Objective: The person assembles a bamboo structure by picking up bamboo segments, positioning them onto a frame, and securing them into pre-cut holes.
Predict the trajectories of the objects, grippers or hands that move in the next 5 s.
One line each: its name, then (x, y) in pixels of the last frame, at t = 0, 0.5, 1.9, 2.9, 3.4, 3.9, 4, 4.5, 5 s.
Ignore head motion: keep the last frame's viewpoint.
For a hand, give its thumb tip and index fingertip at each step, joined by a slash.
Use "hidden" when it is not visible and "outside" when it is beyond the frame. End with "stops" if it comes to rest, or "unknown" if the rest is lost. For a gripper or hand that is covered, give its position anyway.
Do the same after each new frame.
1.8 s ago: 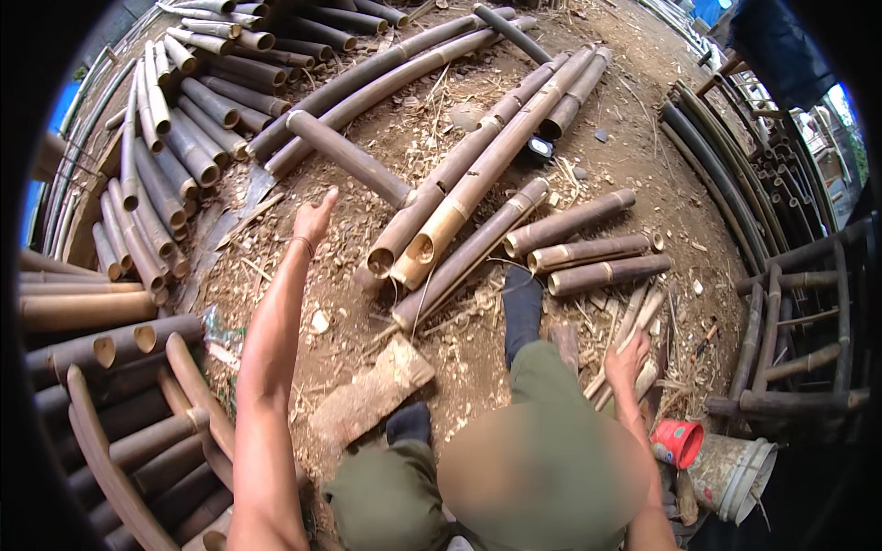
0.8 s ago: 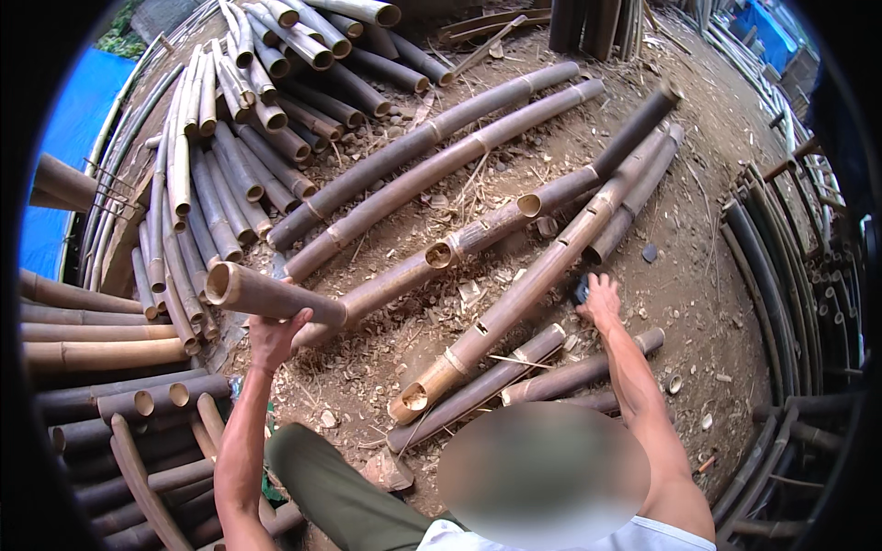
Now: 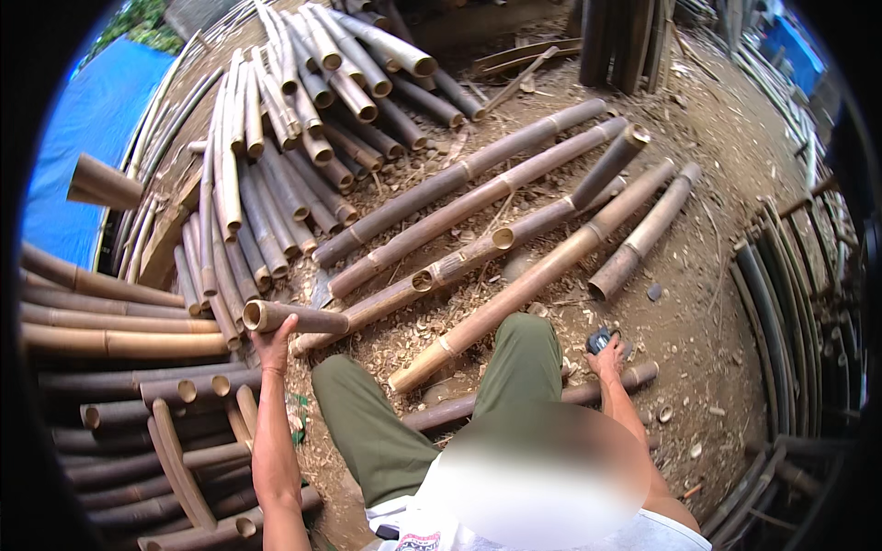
bamboo frame rail with holes and two end posts: (452, 264) (475, 258) (457, 262) stops
thin tapered bamboo stick: hidden (583, 508) (613, 383) (433, 341) (417, 308) (357, 278) (355, 260) (413, 237) (421, 232)
thick greenish wooden club mallet: hidden (630, 537) (630, 537) (630, 537) (630, 537) (581, 519) (572, 527) (574, 511) (599, 410)
short brown wood block: (526, 498) (526, 498) (526, 498) (537, 493) stops
left hand: (292, 318)/(276, 304) (269, 313)/(252, 295) (259, 251)/(293, 232) (437, 355)/(419, 335) (400, 310)/(394, 293) (324, 268)/(319, 256) (316, 250)/(314, 240) (412, 231)/(406, 217) (428, 223)/(419, 211)
right hand: (587, 357)/(615, 334) (629, 477)/(637, 476) (590, 453)/(589, 440) (521, 493)/(545, 486) (529, 492)/(557, 491) (551, 533)/(567, 541) (547, 536)/(562, 550) (577, 517)/(584, 528) (637, 430)/(639, 411)

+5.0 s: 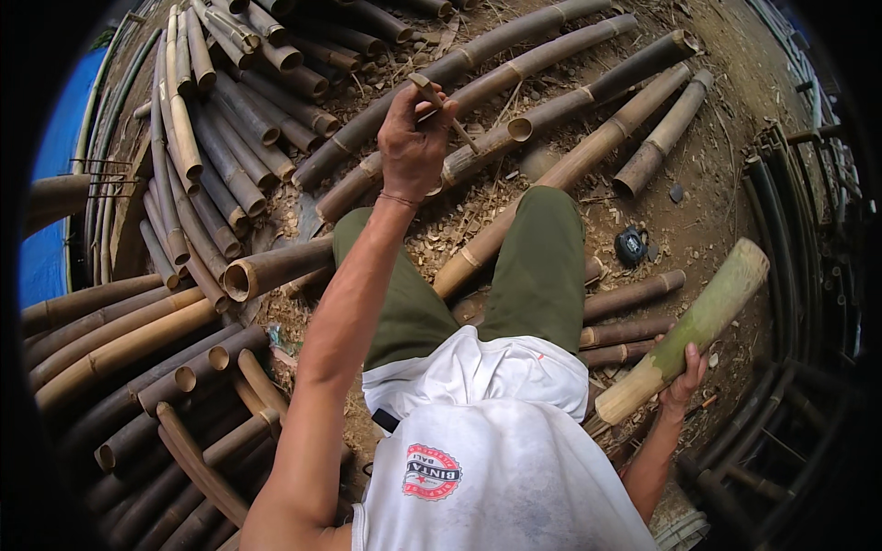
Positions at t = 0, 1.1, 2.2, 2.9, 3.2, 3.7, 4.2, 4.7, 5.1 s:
thin tapered bamboo stick: (446, 116) (469, 92) (470, 122) stops
thick greenish wooden club mallet: (685, 333) (555, 98) (641, 308) (665, 307) stops
longer dark slotted bamboo segment: (590, 271) (590, 271) (590, 271) (590, 271) (585, 273) (691, 247) (654, 243) (651, 254) (651, 254)
short brown slotted bamboo segment: (616, 355) (616, 355) (616, 355) (616, 355) (616, 355) (616, 355) (616, 355) (630, 354) (663, 342)
left hand: (452, 105)/(439, 91) (488, 105)/(475, 84) (404, 263)/(406, 255) (409, 258)/(408, 249) (410, 272)/(407, 261) (450, 212)/(452, 206) (460, 177)/(470, 177) (368, 201)/(375, 202) (452, 206)/(454, 205)
right hand: (691, 347)/(687, 325) (577, 168)/(583, 50) (627, 304)/(666, 296) (622, 286)/(644, 281) (585, 251)/(593, 258) (765, 297)/(760, 295) (693, 342)/(680, 334) (607, 341)/(614, 353) (625, 346)/(622, 344)

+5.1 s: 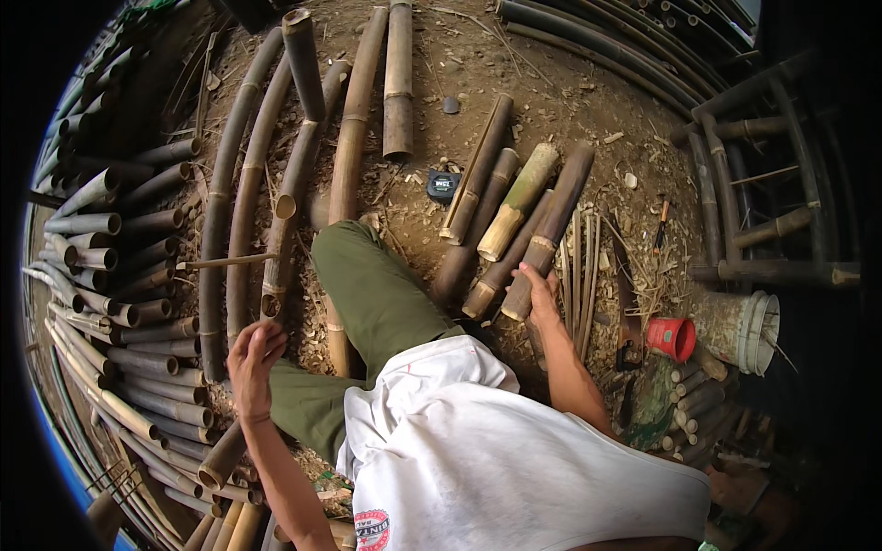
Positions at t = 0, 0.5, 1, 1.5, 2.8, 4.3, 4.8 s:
thick greenish wooden club mallet: (518, 201) (518, 201) (521, 203) (527, 201) (111, 282) (166, 362) (239, 518)
short brown slotted bamboo segment: (549, 230) (235, 337) (185, 421) (204, 374) (195, 379) (215, 375) (204, 375)
left hand: (260, 326)/(269, 319) (182, 325)/(192, 298) (159, 441)/(155, 443) (180, 380)/(178, 386) (205, 353)/(192, 362) (228, 343)/(209, 348) (232, 347)/(209, 344)
right hand: (520, 266)/(524, 263) (393, 350)/(356, 295) (512, 216)/(544, 205) (517, 219)/(549, 214) (169, 252)/(91, 243) (209, 356)/(135, 348) (283, 504)/(219, 455)

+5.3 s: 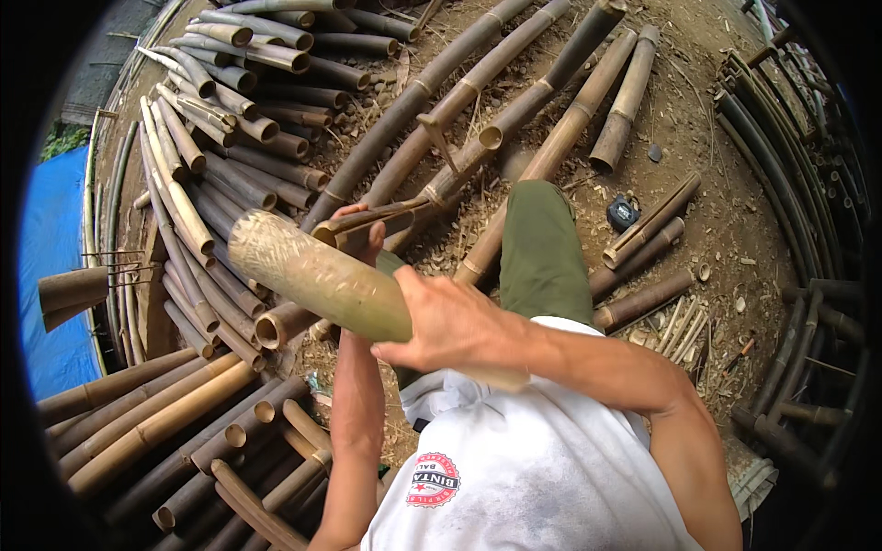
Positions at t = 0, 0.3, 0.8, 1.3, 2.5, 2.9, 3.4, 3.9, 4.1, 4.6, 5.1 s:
thick greenish wooden club mallet: (365, 296) (353, 319) (372, 295) (386, 286) (647, 220) (659, 340) (660, 313) (660, 313) (660, 313) (637, 333) (695, 174)
short brown slotted bamboo segment: (372, 222) (369, 225) (379, 213) (376, 210) (409, 207) (356, 199) stops
short brown slotted bamboo segment: (644, 300) (644, 300) (644, 300) (644, 300) (644, 300) (644, 300) (633, 292) (623, 155) (574, 66) (522, 55) (509, 51)
left hand: (382, 221)/(359, 204) (385, 223)/(364, 207) (387, 221)/(363, 204) (381, 225)/(358, 210) (381, 213)/(367, 195) (395, 251)/(395, 251) (487, 253)/(485, 249) (641, 93)/(605, 80) (589, 15)/outside (539, 56)/(517, 27) (545, 58)/(519, 34)
right hand: (377, 367)/(391, 300) (398, 370)/(415, 306) (396, 362)/(417, 300) (400, 365)/(415, 301) (596, 300)/(632, 246) (641, 339)/(661, 352) (598, 300)/(618, 319) (581, 264)/(611, 251) (627, 256)/(657, 246) (631, 325)/(658, 341) (694, 201)/(710, 173)

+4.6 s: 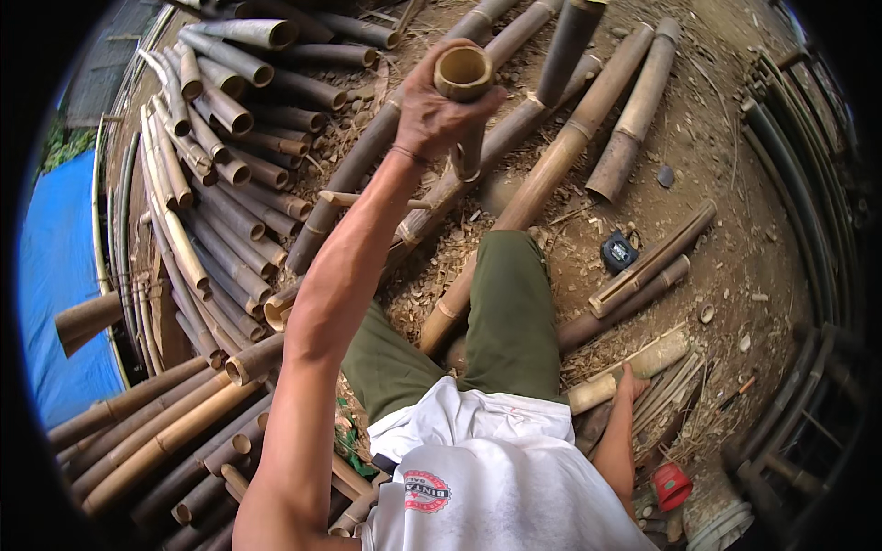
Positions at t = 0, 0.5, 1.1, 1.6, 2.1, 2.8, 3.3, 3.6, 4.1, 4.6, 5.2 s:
thick greenish wooden club mallet: (628, 371) (700, 258) (579, 18) (584, 100) (485, 275) (297, 426) (580, 365) (618, 388) hidden hidden hidden
short brown slotted bamboo segment: (287, 303) (287, 303) (287, 303) (287, 303) (287, 303) (303, 297) (317, 283) (300, 301) (308, 291) (326, 289) (314, 294)
short brown slotted bamboo segment: (466, 113) (455, 103) (456, 91) (466, 95) (436, 139) stops
long reddish-brown bamboo pole: (510, 41) (510, 41) (510, 41) (510, 41) (510, 41) (510, 41) (510, 41) (510, 41) (510, 41) (510, 41) (439, 160)
left hand: (506, 95)/(479, 53) (520, 91)/(489, 56) (517, 80)/(485, 49) (519, 90)/(498, 65) (424, 286)/(411, 275) (338, 258)/(318, 249) (348, 260)/(328, 243) (334, 284)/(302, 259) (301, 267)/(285, 253) (299, 279)/(298, 277) (359, 330)/(347, 333)
right hand: (622, 362)/(651, 378) (692, 290)/(725, 241) (609, 74)/outside (618, 155)/(620, 59) (548, 315)/(567, 195) (346, 423)/(324, 358) (573, 371)/(624, 327) (599, 404)/(627, 397) (616, 397)/(635, 373) (327, 416)/(267, 417) (433, 132)/(461, 140)

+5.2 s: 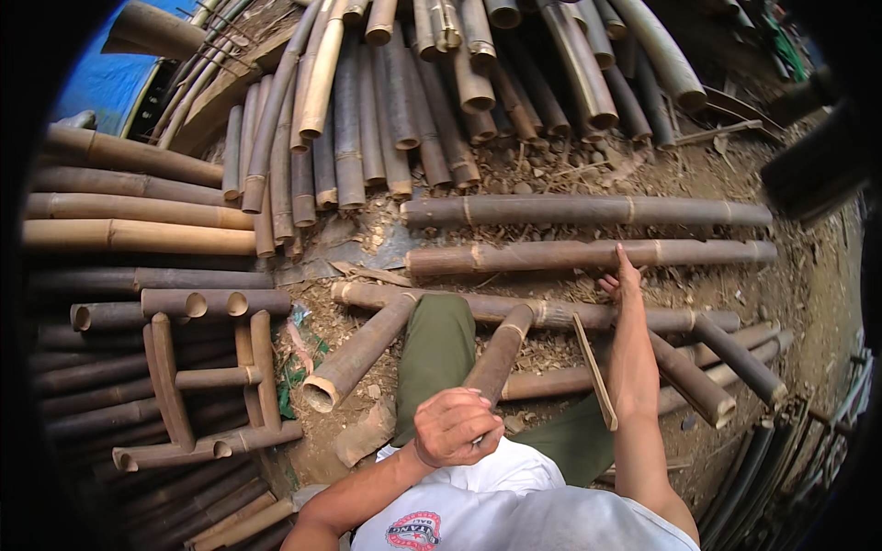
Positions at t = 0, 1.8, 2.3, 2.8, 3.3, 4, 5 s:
thin tapered bamboo stick: (595, 372) (595, 372) (595, 372) (595, 372) (595, 372) (595, 372) (616, 244)
short brown slotted bamboo segment: (496, 361) (500, 282) stops
long reddish-brown bamboo pole: (590, 256) (494, 237) (531, 253) (522, 227) (553, 225) (557, 212) (624, 169)
left hand: (499, 417)/(493, 418) (311, 258)/(292, 220) (329, 267)/(291, 220) (316, 266)/(281, 215) (483, 280)/(487, 208) (457, 257)/(456, 186) (443, 249)/(463, 168)
right hand: (617, 242)/(617, 260) (784, 252)/(750, 202) (738, 254)/(726, 228) (726, 220)/(701, 194) (721, 227)/(697, 196) (696, 215)/(672, 190) (551, 220)/(587, 181)

